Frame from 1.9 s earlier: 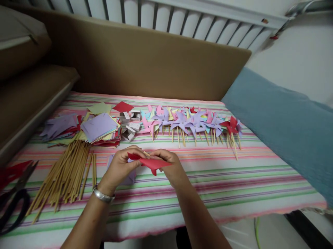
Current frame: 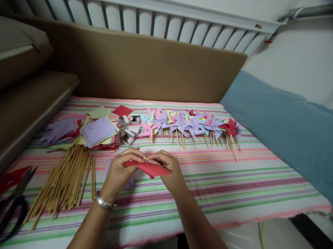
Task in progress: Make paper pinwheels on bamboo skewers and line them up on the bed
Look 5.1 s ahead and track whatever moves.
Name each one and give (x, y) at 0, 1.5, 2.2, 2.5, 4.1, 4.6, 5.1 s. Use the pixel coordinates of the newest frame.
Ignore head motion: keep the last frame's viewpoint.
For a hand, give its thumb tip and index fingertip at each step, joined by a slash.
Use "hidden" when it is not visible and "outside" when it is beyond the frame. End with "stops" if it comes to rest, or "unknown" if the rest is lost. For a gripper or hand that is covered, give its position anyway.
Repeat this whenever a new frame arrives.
red paper pinwheel: (149, 168) (149, 168) (149, 168) (149, 168) (136, 151) (136, 151) (129, 150)

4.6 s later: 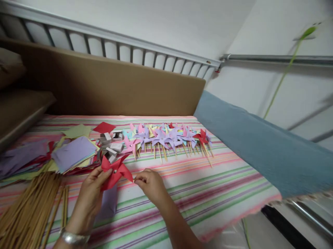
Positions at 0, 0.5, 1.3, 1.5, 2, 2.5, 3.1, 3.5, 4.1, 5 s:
red paper pinwheel: (116, 171) (113, 170) (113, 173) (121, 164) (141, 144) stops
bamboo skewer: (132, 180) (131, 182) (132, 181) (135, 177) (146, 157) (143, 155) stops
purple pinwheel paper: (105, 203) (105, 203) (105, 203) (105, 203) (105, 203) (105, 203) (105, 203) (99, 201) (97, 200) (101, 193)
left hand: (114, 170)/(110, 166) (102, 165)/(108, 165) (102, 167)/(103, 169) (109, 170)/(109, 173) (125, 174)/(127, 177) (117, 172)/(119, 174) (44, 173)/(48, 172) (42, 174)/(47, 172) (56, 171)/(60, 169) (59, 170)/(63, 169)
right hand: (137, 181)/(133, 180) (135, 182)/(134, 184) (138, 184)/(136, 185) (141, 180)/(140, 181) (147, 163)/(147, 164) (146, 161)/(146, 160) (108, 205)/(107, 196) (98, 234)/(99, 197) (100, 222)/(97, 203) (109, 200)/(105, 202)

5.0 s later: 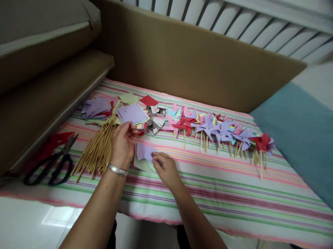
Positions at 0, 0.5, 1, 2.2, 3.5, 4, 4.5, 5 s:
purple pinwheel paper: (147, 153) (164, 141) (162, 140) (168, 142) (171, 155) (174, 152) (160, 143) (162, 144)
left hand: (130, 124)/(131, 124) (156, 131)/(164, 146) (160, 138)/(161, 135) (169, 143)/(169, 141) (173, 155)/(172, 151) (177, 152)/(175, 151) (161, 143)/(159, 142) (161, 144)/(160, 143)
right hand: (154, 161)/(151, 161) (180, 151)/(176, 149) (177, 155)/(172, 148) (172, 152)/(171, 154) (177, 154)/(182, 139) (177, 151)/(181, 142) (175, 159)/(169, 151) (174, 160)/(169, 156)

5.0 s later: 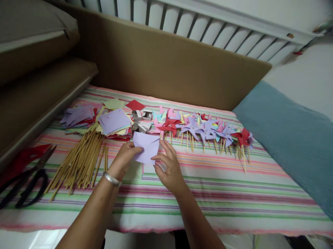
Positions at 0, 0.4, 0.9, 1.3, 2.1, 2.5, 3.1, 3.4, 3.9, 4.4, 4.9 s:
purple pinwheel paper: (146, 149) (145, 148) (153, 151) (155, 153) (158, 160) (161, 165) (160, 153) (154, 153) (147, 148) (152, 151) (154, 154)
left hand: (145, 149)/(144, 148) (144, 148)/(143, 148) (153, 154)/(152, 153) (156, 157)/(154, 157) (153, 163)/(154, 163) (159, 166)/(159, 164) (161, 153)/(161, 152) (154, 151)/(153, 150) (147, 147)/(145, 146) (152, 151)/(152, 150) (157, 155)/(156, 153)
right hand: (158, 164)/(152, 160) (159, 161)/(152, 158) (157, 158)/(155, 158) (158, 159)/(157, 159) (163, 160)/(165, 145) (162, 165)/(161, 147) (161, 153)/(164, 146) (159, 153)/(163, 142) (160, 159)/(153, 157) (156, 157)/(154, 158) (158, 158)/(157, 159)

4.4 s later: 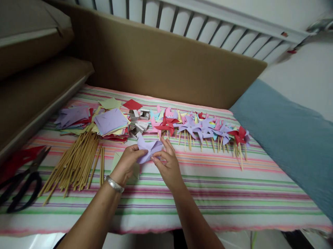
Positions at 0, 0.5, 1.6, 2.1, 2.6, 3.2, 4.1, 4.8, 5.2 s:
purple pinwheel paper: (149, 151) (151, 153) (158, 167) (160, 156) (153, 153) (140, 147) (148, 152) (151, 154) (153, 154)
left hand: (149, 151)/(149, 150) (154, 155)/(153, 153) (157, 170)/(159, 170) (161, 156)/(162, 154) (153, 152)/(151, 151) (142, 146)/(141, 145) (149, 152)/(149, 149) (155, 155)/(155, 153) (156, 157)/(155, 154)
right hand: (153, 157)/(152, 158) (155, 158)/(154, 159) (158, 168)/(154, 152) (161, 154)/(167, 141) (157, 153)/(163, 142) (154, 159)/(147, 159) (152, 159)/(152, 160) (156, 157)/(156, 159) (157, 157)/(156, 160)

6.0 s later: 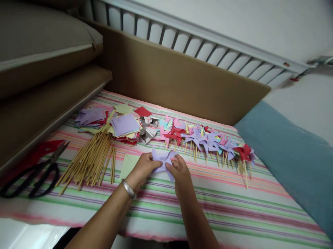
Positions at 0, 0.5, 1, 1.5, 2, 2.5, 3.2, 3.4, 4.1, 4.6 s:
purple pinwheel paper: (164, 162) (121, 135) (117, 135) (115, 134) (107, 136) (116, 140) (129, 146) (132, 145) (144, 146) (155, 152)
small metal pin: hidden hidden hidden hidden hidden (154, 170) (154, 166) (156, 165) (158, 164) (170, 156)
left hand: (164, 162)/(164, 159) (123, 137)/(120, 131) (120, 136)/(116, 127) (117, 135)/(114, 127) (109, 137)/(108, 131) (116, 141)/(116, 134) (129, 148)/(130, 143) (133, 147)/(132, 143) (146, 147)/(144, 145) (156, 153)/(155, 151)
right hand: (167, 162)/(171, 153) (146, 138)/(145, 138) unknown

